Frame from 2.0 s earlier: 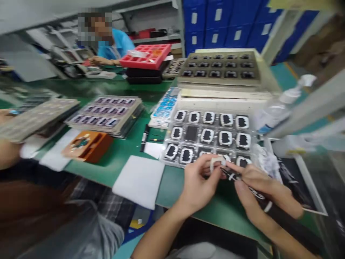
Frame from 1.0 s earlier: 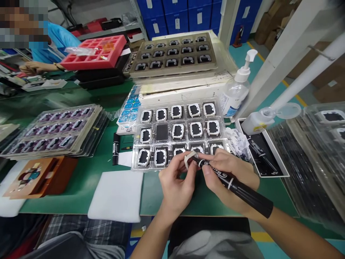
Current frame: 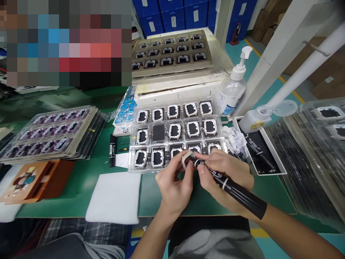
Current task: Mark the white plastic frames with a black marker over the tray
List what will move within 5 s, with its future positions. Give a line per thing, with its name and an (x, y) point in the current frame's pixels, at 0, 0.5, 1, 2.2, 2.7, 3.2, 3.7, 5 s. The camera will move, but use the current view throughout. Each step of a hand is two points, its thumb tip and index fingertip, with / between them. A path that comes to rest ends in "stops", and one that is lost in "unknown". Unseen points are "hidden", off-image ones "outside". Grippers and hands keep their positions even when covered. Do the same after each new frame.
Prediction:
black marker: (227, 185) (229, 185) (230, 185) (229, 186) (233, 189) (234, 183) (240, 202) (239, 191)
right hand: (201, 164)/(201, 172) (202, 166)/(202, 171) (201, 166)/(202, 170) (199, 166)/(208, 181) (199, 168)/(203, 180) (204, 164)/(206, 172) (205, 181)/(208, 193) (204, 173)/(210, 179)

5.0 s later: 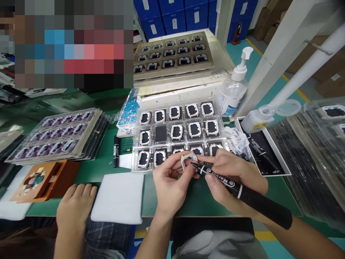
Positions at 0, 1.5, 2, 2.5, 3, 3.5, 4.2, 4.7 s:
black marker: (241, 192) hidden (256, 183) (244, 196) (233, 188) (232, 191) (232, 199) (234, 200)
white plastic frame: (189, 161) hidden hidden (161, 136) stops
white plastic frame: (177, 132) (177, 132) (176, 133) (182, 165) (189, 163) stops
left hand: (196, 161)/(193, 153) (182, 133)/(174, 131) (180, 136)/(172, 122) (191, 162)/(186, 163) (193, 164)/(193, 159) (192, 167)/(192, 158) (193, 169)/(190, 159) (193, 170)/(192, 159)

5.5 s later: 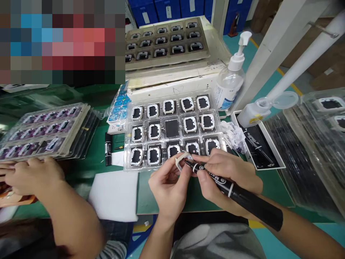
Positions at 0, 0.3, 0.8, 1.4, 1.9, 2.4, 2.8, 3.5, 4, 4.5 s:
black marker: (235, 192) (234, 192) (232, 191) (242, 197) (243, 200) (238, 208) (239, 203) (240, 200) (235, 195) (233, 194)
white plastic frame: (183, 160) (183, 161) (183, 161) (182, 164) stops
left hand: (190, 162)/(188, 154) (189, 164)/(185, 154) (189, 166)/(184, 154) (189, 167)/(185, 156) (190, 166)/(188, 160) (190, 167)/(187, 160) (190, 170)/(186, 161) (188, 168)/(188, 166) (189, 169)/(189, 164) (189, 169)/(188, 161)
right hand: (200, 170)/(199, 175) (200, 169)/(199, 175) (200, 170)/(199, 176) (204, 172)/(207, 185) (203, 174)/(205, 187) (200, 178)/(204, 191) (202, 176)/(205, 188) (201, 175)/(202, 184) (198, 173)/(202, 182) (198, 172)/(201, 179)

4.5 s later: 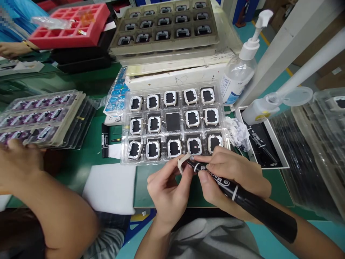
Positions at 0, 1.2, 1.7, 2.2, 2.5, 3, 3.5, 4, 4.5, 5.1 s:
black marker: (240, 196) (242, 194) (251, 201) (254, 202) (254, 202) (251, 203) (245, 203) (243, 199) (242, 198) (242, 196)
white plastic frame: (184, 162) (185, 162) (179, 169) (180, 169) (180, 169) (179, 167) (180, 166) (180, 165) stops
left hand: (190, 166)/(189, 157) (192, 166)/(193, 158) (190, 166)/(189, 163) (191, 168)/(190, 166) (191, 166)/(190, 163) (191, 169)/(189, 161) (190, 170)/(188, 160) stops
right hand: (201, 170)/(205, 179) (203, 168)/(203, 175) (207, 177)/(207, 189) (206, 175)/(208, 194) (204, 176)/(207, 193) (206, 177)/(205, 191) (203, 176)/(199, 187) (203, 173)/(201, 179) (202, 172)/(201, 177) (202, 174)/(202, 180)

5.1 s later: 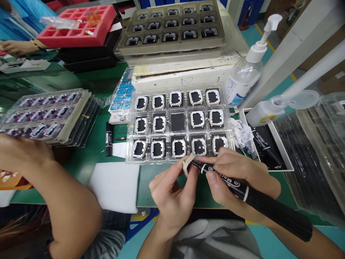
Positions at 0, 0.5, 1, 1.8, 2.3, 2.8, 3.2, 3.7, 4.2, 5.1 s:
black marker: (250, 196) (251, 192) (257, 196) (266, 192) (274, 167) (275, 131) (271, 125) (215, 192) (191, 187) (170, 176)
white plastic frame: (189, 163) (189, 163) (187, 165) (186, 165) (178, 139) (180, 123) stops
left hand: (194, 169)/(193, 157) (193, 166)/(194, 156) (193, 169)/(194, 158) (196, 162)/(193, 161) (185, 136)/(179, 128) (180, 120)/(176, 127) (179, 121)/(177, 126) (206, 166)/(206, 161) (190, 176)/(194, 171) (166, 172)/(172, 168)
right hand: (208, 174)/(210, 180) (208, 170)/(214, 178) (213, 177)/(214, 180) (222, 172)/(219, 183) (236, 145)/(249, 145) (265, 126)/(252, 127) (298, 119)/(261, 124) (213, 179)/(210, 170) (251, 149)/(242, 149) (262, 166)/(254, 154)

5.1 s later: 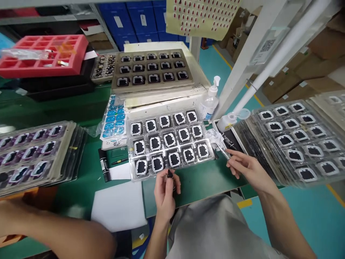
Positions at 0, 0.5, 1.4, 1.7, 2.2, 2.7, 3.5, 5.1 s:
black marker: (172, 181) (174, 182) (175, 184) (175, 184) (176, 187) (176, 189) (177, 192) (177, 152)
metal tweezers: (226, 155) (232, 164) (195, 174) (195, 176) (196, 180) (197, 183) (198, 186) (201, 141)
left hand: (169, 179)/(172, 175) (171, 179)/(175, 173) (180, 183)/(180, 175) (180, 184)/(183, 176) (182, 188)/(180, 178) (182, 188)/(180, 180) (183, 187)/(180, 183) (181, 151)/(182, 140)
right hand: (228, 159)/(224, 151) (229, 165)/(228, 163) (197, 177)/(191, 173) (198, 179)/(192, 177) (201, 182)/(195, 179) (202, 185)/(196, 183) (203, 188)/(197, 185) (201, 145)/(196, 140)

